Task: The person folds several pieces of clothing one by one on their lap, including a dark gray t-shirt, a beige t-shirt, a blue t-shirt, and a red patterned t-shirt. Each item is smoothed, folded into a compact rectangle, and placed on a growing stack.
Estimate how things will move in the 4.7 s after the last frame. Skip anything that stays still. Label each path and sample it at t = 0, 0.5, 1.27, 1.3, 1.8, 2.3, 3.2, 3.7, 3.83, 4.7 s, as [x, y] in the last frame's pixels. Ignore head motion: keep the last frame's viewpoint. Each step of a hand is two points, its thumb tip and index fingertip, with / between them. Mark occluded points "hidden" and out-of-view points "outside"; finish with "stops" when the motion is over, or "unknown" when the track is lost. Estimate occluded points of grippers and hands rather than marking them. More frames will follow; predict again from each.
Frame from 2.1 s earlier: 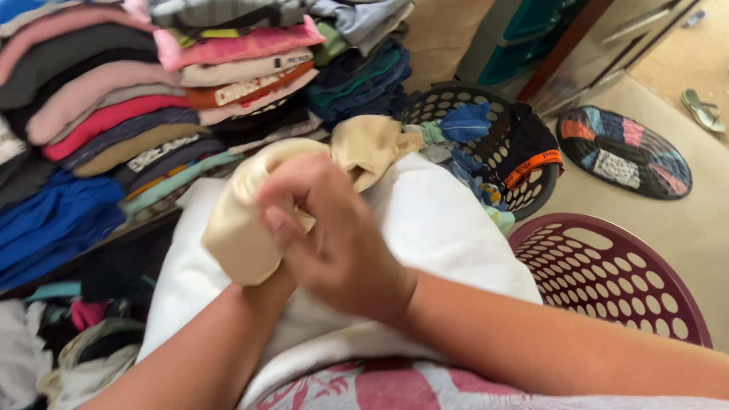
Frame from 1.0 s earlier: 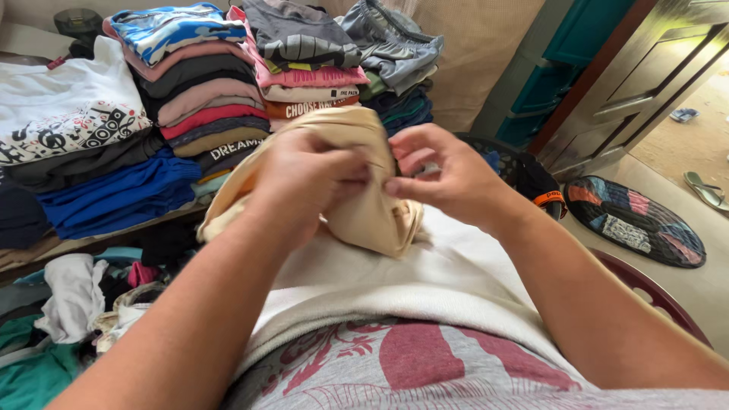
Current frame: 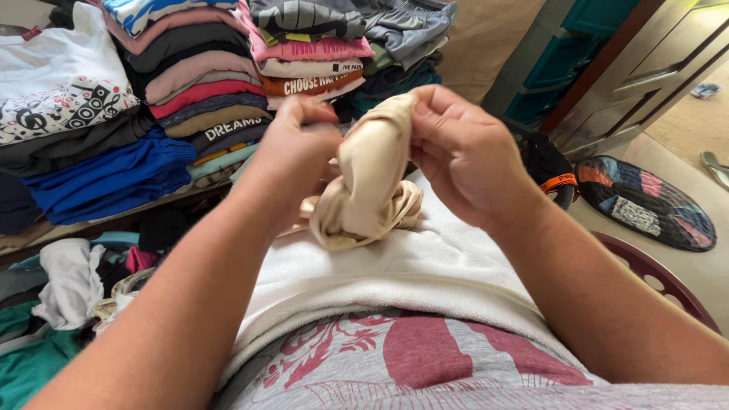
beige t-shirt: [367, 177] [412, 153] [377, 175] [376, 169] [390, 186] [372, 170] [365, 149] [362, 152] [389, 166] [373, 168]
left hand: [354, 143]/[340, 118] [301, 189]/[285, 170] [374, 122]/[388, 128] [374, 128]/[383, 132] [373, 178]/[335, 130] [366, 116]/[389, 121] [262, 80]/[294, 90] [301, 40]/[362, 47] [367, 139]/[372, 127] [364, 133]/[375, 134]
right hand: [421, 102]/[399, 107] [568, 40]/[558, 41] [409, 119]/[388, 132] [415, 113]/[392, 127] [408, 149]/[396, 141] [396, 200]/[396, 172] [522, 103]/[490, 92] [434, 146]/[437, 144] [451, 114]/[434, 114] [401, 185]/[403, 160]

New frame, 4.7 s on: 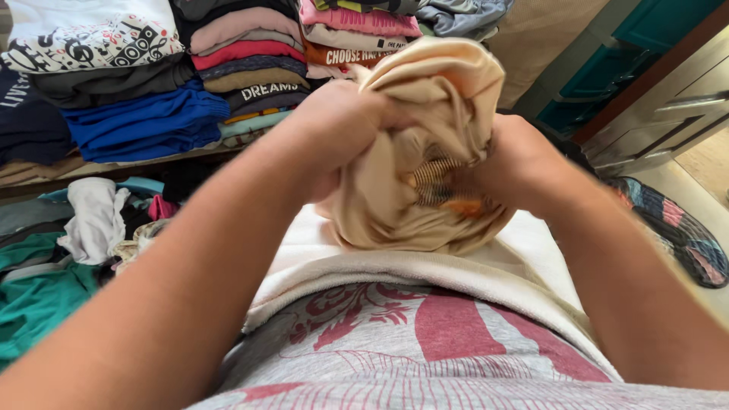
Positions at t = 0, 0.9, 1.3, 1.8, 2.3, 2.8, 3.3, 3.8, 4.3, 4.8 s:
beige t-shirt: [416, 154] [414, 152] [415, 157] [392, 123] [373, 91] [382, 127] [384, 136] [377, 153] [386, 142] [429, 127]
left hand: [418, 115]/[425, 117] [359, 128]/[361, 112] [410, 76]/[456, 93] [385, 12]/[419, 35] outside [415, 81]/[430, 76] [421, 105]/[433, 105] [384, 122]/[399, 137] [392, 46]/[419, 63] [430, 146]/[416, 154]
right hand: [441, 175]/[445, 149] [479, 173]/[441, 145] [474, 142]/[453, 120] [477, 110]/[459, 117] [413, 165]/[410, 154] [469, 106]/[454, 117] [476, 100]/[425, 106] [459, 126]/[454, 127] [427, 191]/[430, 113] [530, 42]/[495, 25]

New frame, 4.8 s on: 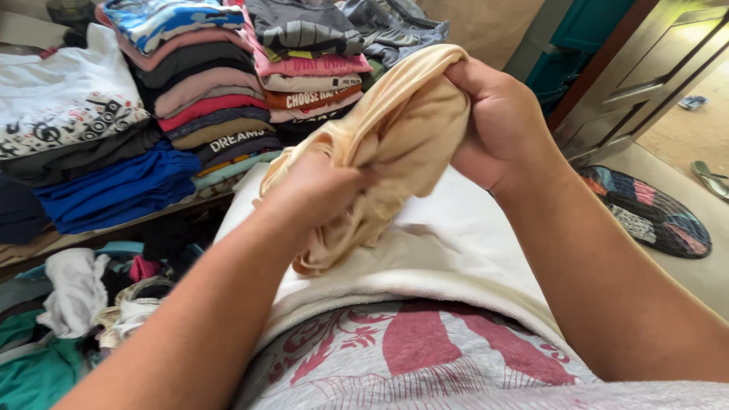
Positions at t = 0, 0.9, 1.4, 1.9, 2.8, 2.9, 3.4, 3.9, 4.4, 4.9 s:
beige t-shirt: [376, 154] [364, 186] [390, 176] [347, 204] [404, 180] [369, 165] [346, 161] [399, 155] [389, 209] [403, 231]
left hand: [380, 170]/[371, 179] [348, 140]/[373, 163] [265, 214]/[257, 198] [336, 129]/[334, 137] [403, 114]/[427, 127] [347, 91]/[384, 108] [309, 74]/[319, 75] [265, 142]/[267, 140] [191, 208]/[180, 222] [256, 187]/[256, 179]
right hand: [445, 70]/[413, 60] [421, 98]/[377, 115] [568, 63]/[545, 77] [402, 170]/[399, 157] [404, 117]/[368, 117] [409, 139]/[380, 141] [415, 148]/[414, 128] [615, 35]/[561, 44] [581, 167]/[573, 188] [517, 209]/[524, 204]

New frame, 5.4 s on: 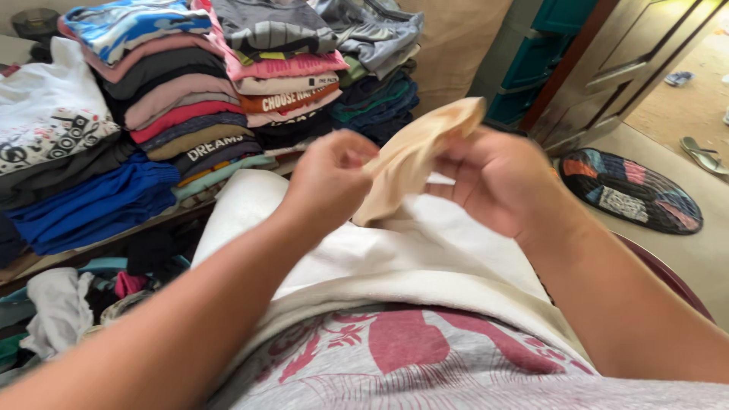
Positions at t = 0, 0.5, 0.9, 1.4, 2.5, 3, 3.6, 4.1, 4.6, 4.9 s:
beige t-shirt: [410, 159] [494, 96] [475, 222] [424, 168] [341, 205] [329, 119] [366, 215] [353, 217] [358, 225] [355, 233]
left hand: [377, 176]/[380, 165] [349, 185]/[359, 197] [395, 175]/[400, 186] [313, 121]/[308, 117] [146, 262]/[146, 249] [103, 66]/[117, 53] [111, 283]/[113, 263] [112, 263]/[139, 238] [113, 256]/[138, 269] [104, 305]/[128, 282]
right hand: [448, 138]/[419, 133] [652, 54]/[597, 34] [578, 176]/[549, 154] [563, 156]/[542, 154] [523, 227]/[520, 233] [558, 58]/[536, 62] [665, 246]/[670, 229] [630, 268]/[645, 263] [629, 257]/[621, 247] [642, 278]/[618, 269]

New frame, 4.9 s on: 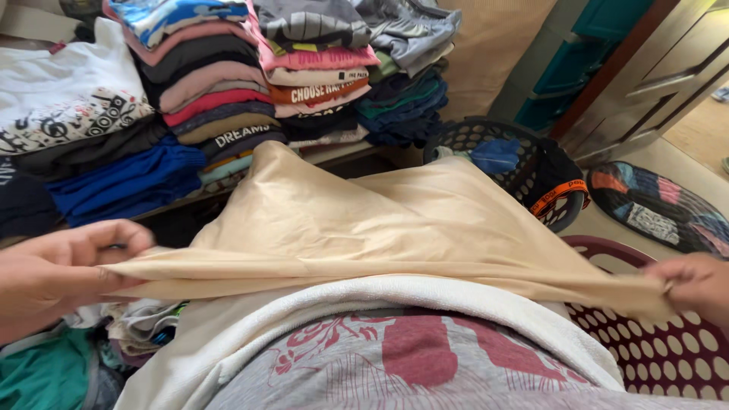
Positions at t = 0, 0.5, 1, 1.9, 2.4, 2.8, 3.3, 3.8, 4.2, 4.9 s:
beige t-shirt: [370, 230] [377, 213] [377, 223] [377, 184] [362, 221] [334, 231] [314, 233] [319, 232] [323, 226] [331, 235]
left hand: [128, 284]/[150, 263] [121, 210]/[133, 213] [101, 206]/[123, 188] [132, 162]/[133, 128] [117, 322]/[126, 304] [223, 252]/[210, 225] [252, 267]/[231, 233] [256, 269]/[231, 233] [280, 270]/[276, 226] [195, 175]/[226, 205]
right hand: [660, 296]/[635, 285] [659, 250]/[650, 241] [670, 259]/[628, 243] [642, 154]/[623, 142] [618, 312]/[604, 305] [407, 197]/[402, 190] [263, 174]/[267, 175] [275, 189]/[283, 184] [281, 147]/[286, 151] [296, 225]/[285, 213]

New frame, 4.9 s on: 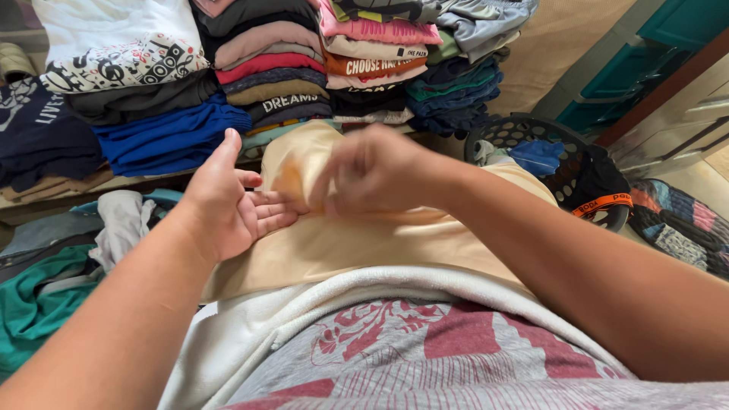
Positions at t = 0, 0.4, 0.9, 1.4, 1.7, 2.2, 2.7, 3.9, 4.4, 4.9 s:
beige t-shirt: [370, 222] [370, 213] [390, 217] [393, 208] [392, 206] [391, 224] [364, 224] [407, 226] [407, 223] [415, 222]
left hand: [241, 143]/[264, 178] [258, 222]/[270, 191] [276, 113]/[264, 117] [289, 96]/[281, 103] [287, 83]/[280, 74] [204, 213]/[213, 198] [246, 166]/[236, 167] [327, 172]/[324, 142] [378, 213]/[374, 204] [393, 211]/[369, 193]
right hand: [339, 207]/[328, 194] [381, 244]/[377, 221] [535, 178]/[537, 181] [535, 168]/[532, 166] [560, 156]/[563, 150] [616, 283]/[606, 259] [365, 270]/[336, 241] [551, 203]/[550, 204] [551, 271]/[529, 272] [585, 241]/[579, 244]

